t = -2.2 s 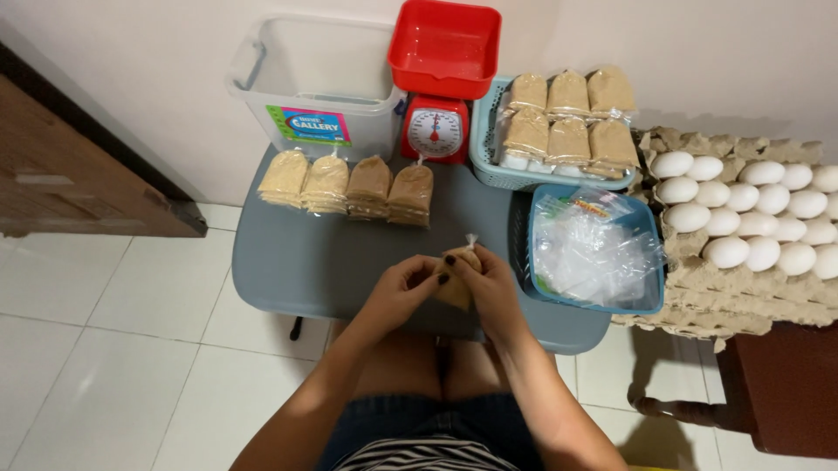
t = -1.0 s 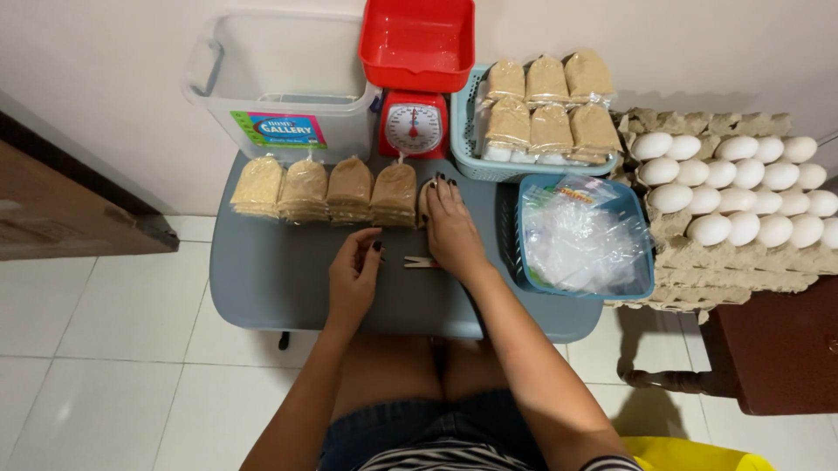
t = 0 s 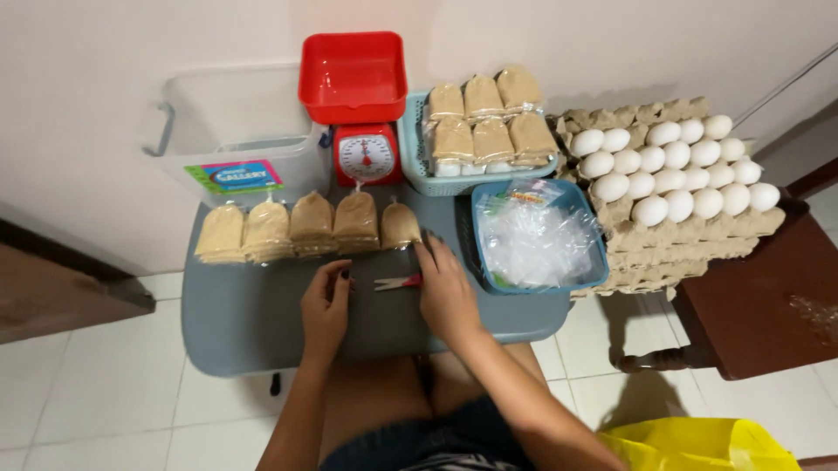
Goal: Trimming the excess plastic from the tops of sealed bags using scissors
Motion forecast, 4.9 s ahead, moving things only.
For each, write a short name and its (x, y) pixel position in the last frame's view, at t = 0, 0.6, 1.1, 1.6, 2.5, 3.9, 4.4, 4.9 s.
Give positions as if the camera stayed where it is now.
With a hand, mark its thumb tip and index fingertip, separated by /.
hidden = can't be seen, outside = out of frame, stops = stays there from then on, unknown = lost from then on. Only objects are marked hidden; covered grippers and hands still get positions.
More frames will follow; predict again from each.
small bag of brown sugar: (453, 140) (453, 140) (453, 140) (451, 137) (469, 145) (435, 295) (452, 322) (465, 325)
red-handled scissors: (407, 281) (412, 285) (422, 287) (424, 283) (424, 280) (487, 275) (507, 267) (523, 251)
left hand: (340, 274)/(348, 264) (340, 275)/(348, 266) (378, 253)/(387, 248) (453, 142)/(440, 132) (476, 158)/(471, 125) (430, 299)/(431, 288) (440, 327)/(451, 309) (477, 291)/(478, 288)
right hand: (427, 276)/(418, 243) (433, 297)/(437, 280) (428, 299)/(431, 283) (428, 294)/(431, 277) (429, 292)/(434, 278) (453, 290)/(475, 272) (473, 269)/(500, 254) (482, 259)/(511, 244)

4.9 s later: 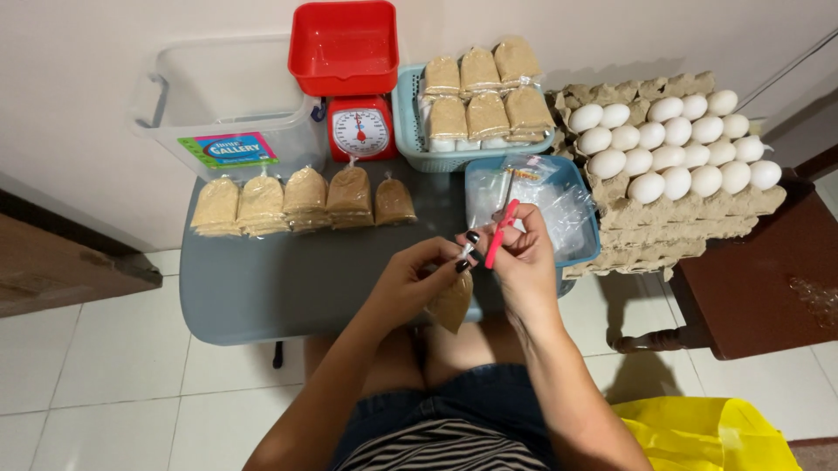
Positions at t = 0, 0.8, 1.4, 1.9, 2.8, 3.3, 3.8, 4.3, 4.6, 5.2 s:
small bag of brown sugar: (449, 298) (476, 279) (500, 258) (503, 264) (497, 263) (496, 271) (492, 272) (488, 254) (487, 255) (377, 261)
red-handled scissors: (503, 222) (621, 230) (564, 273) (570, 262) (568, 267) (567, 267) (563, 255) (599, 248) (606, 249) (436, 311)
left hand: (462, 264)/(463, 261) (498, 249)/(519, 209) (514, 232)/(539, 205) (528, 242)/(566, 212) (522, 242)/(551, 219) (522, 248)/(552, 224) (524, 252)/(548, 234) (523, 229)/(531, 203) (520, 227)/(536, 194) (371, 233)/(376, 198)
right hand: (467, 233)/(497, 218) (565, 246)/(573, 245) (551, 301)/(567, 315) (553, 287)/(575, 305) (551, 289)/(575, 308) (551, 293)/(573, 311) (551, 283)/(569, 301) (582, 278)/(590, 302) (589, 273)/(594, 302) (447, 328)/(459, 328)

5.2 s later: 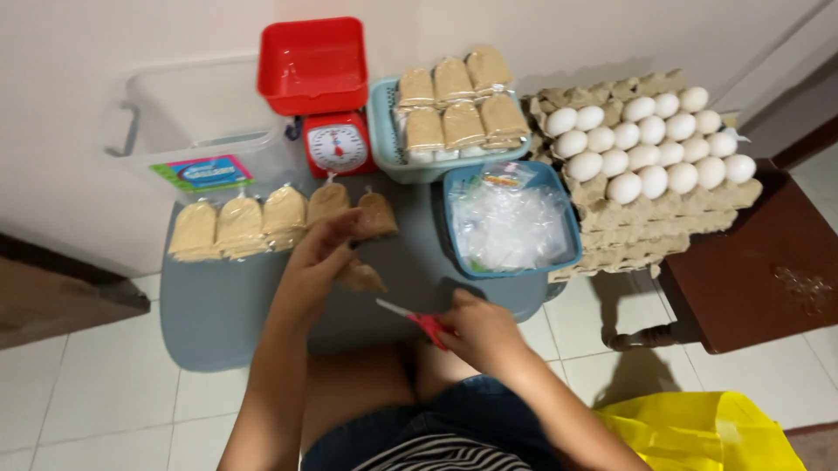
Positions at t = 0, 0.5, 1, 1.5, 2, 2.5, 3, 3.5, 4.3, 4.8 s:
small bag of brown sugar: (359, 273) (343, 287) (363, 260) (369, 262) (389, 246) (392, 258) (389, 268) (392, 269) (374, 263) (379, 268)
red-handled scissors: (422, 321) (385, 283) (390, 276) (386, 274) stops
left hand: (351, 246)/(355, 210) (325, 258)/(324, 230) (326, 235)/(323, 212) (347, 233)/(340, 206) (378, 263)/(374, 245) (380, 272)/(373, 255) (373, 264)/(377, 257) (368, 263)/(379, 262) (364, 261)/(361, 247) (367, 261)/(367, 248)
right hand: (435, 337)/(448, 336) (408, 287)/(412, 285) (411, 275)/(414, 275) (380, 280)/(379, 248) (390, 261)/(384, 250) (393, 251)/(387, 249) (389, 255)/(380, 243) (392, 250)/(384, 250) (383, 269)/(385, 273) (384, 268)/(386, 272)

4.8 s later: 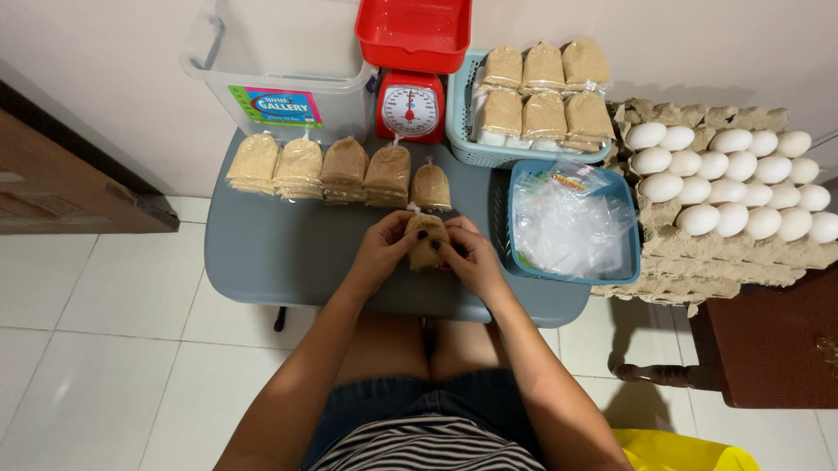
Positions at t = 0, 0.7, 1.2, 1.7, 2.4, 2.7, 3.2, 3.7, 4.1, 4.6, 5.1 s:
small bag of brown sugar: (426, 242) (435, 199) (431, 182) (420, 182) (427, 181) stops
small bag of brown sugar: (585, 62) (585, 62) (585, 62) (585, 62) (585, 62) (585, 62) (585, 62) (583, 63) (581, 68) (568, 86) (432, 228)
left hand: (422, 232)/(425, 219) (394, 214)/(406, 205) (389, 211)/(401, 205) (392, 211)/(401, 203) (392, 211)/(402, 202) (393, 210)/(402, 203) (392, 213)/(402, 205) (395, 216)/(405, 210) (398, 221)/(410, 214) (410, 224)/(420, 216) (423, 225)/(421, 222)
right hand: (439, 243)/(439, 248) (451, 192)/(446, 192) (438, 169)/(444, 169) (421, 190)/(423, 160) (436, 207)/(428, 178) (423, 194)/(421, 162) (420, 192)/(418, 163) (593, 81)/(604, 60) (601, 62)/(609, 73) (599, 89)/(615, 98) (438, 257)/(456, 253)

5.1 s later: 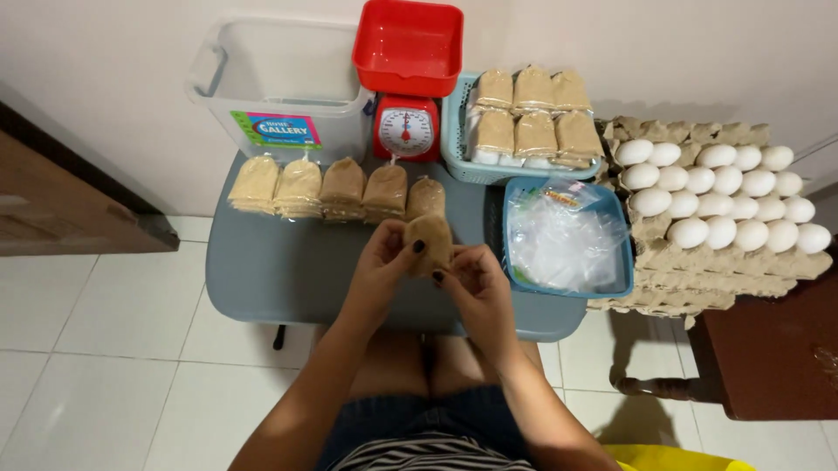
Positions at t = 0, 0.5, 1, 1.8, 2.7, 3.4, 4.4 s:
small bag of brown sugar: (428, 245) (421, 311) (364, 285) (448, 250) (533, 268) (527, 275) (521, 258)
red-handled scissors: (436, 263) (436, 263) (429, 254) (449, 288) (633, 286) (651, 288) (697, 265)
left hand: (419, 243)/(417, 239) (419, 305)/(428, 254) (357, 253)/(372, 234) (455, 218)/(479, 193) (593, 250)/(633, 225) (575, 261)/(621, 238) (571, 245)/(595, 220)
right hand: (434, 274)/(451, 269) (451, 214)/(450, 203) (435, 277)/(441, 265) (455, 289)/(463, 291) (617, 311)/(617, 318) (632, 312)/(636, 326) (654, 281)/(650, 293)

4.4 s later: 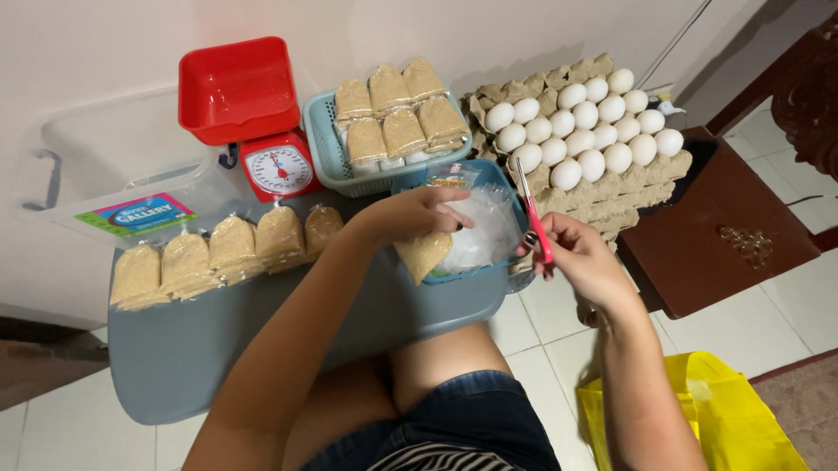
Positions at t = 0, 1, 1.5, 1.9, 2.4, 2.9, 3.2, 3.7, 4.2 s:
small bag of brown sugar: (423, 254) (377, 270) (299, 299) (312, 290) (331, 266) (338, 283) (347, 294) (352, 314) (348, 331)
red-handled scissors: (534, 220) (475, 281) (337, 315) (299, 306) (209, 322) stops
left hand: (451, 230)/(471, 197) (400, 221)/(417, 193) (287, 253)/(290, 221) (281, 248)/(284, 229) (282, 248)/(284, 223) (320, 297)/(325, 285) (332, 306)/(336, 288) (340, 328)/(344, 301) (339, 295)/(354, 291)
right hand: (528, 238)/(531, 249) (484, 296)/(483, 295) (378, 306)/(381, 304) (375, 288)/(375, 291) (341, 286)/(338, 285) (344, 287)/(338, 274) (354, 283)/(351, 283) (357, 269)/(350, 271) (348, 275)/(339, 279)

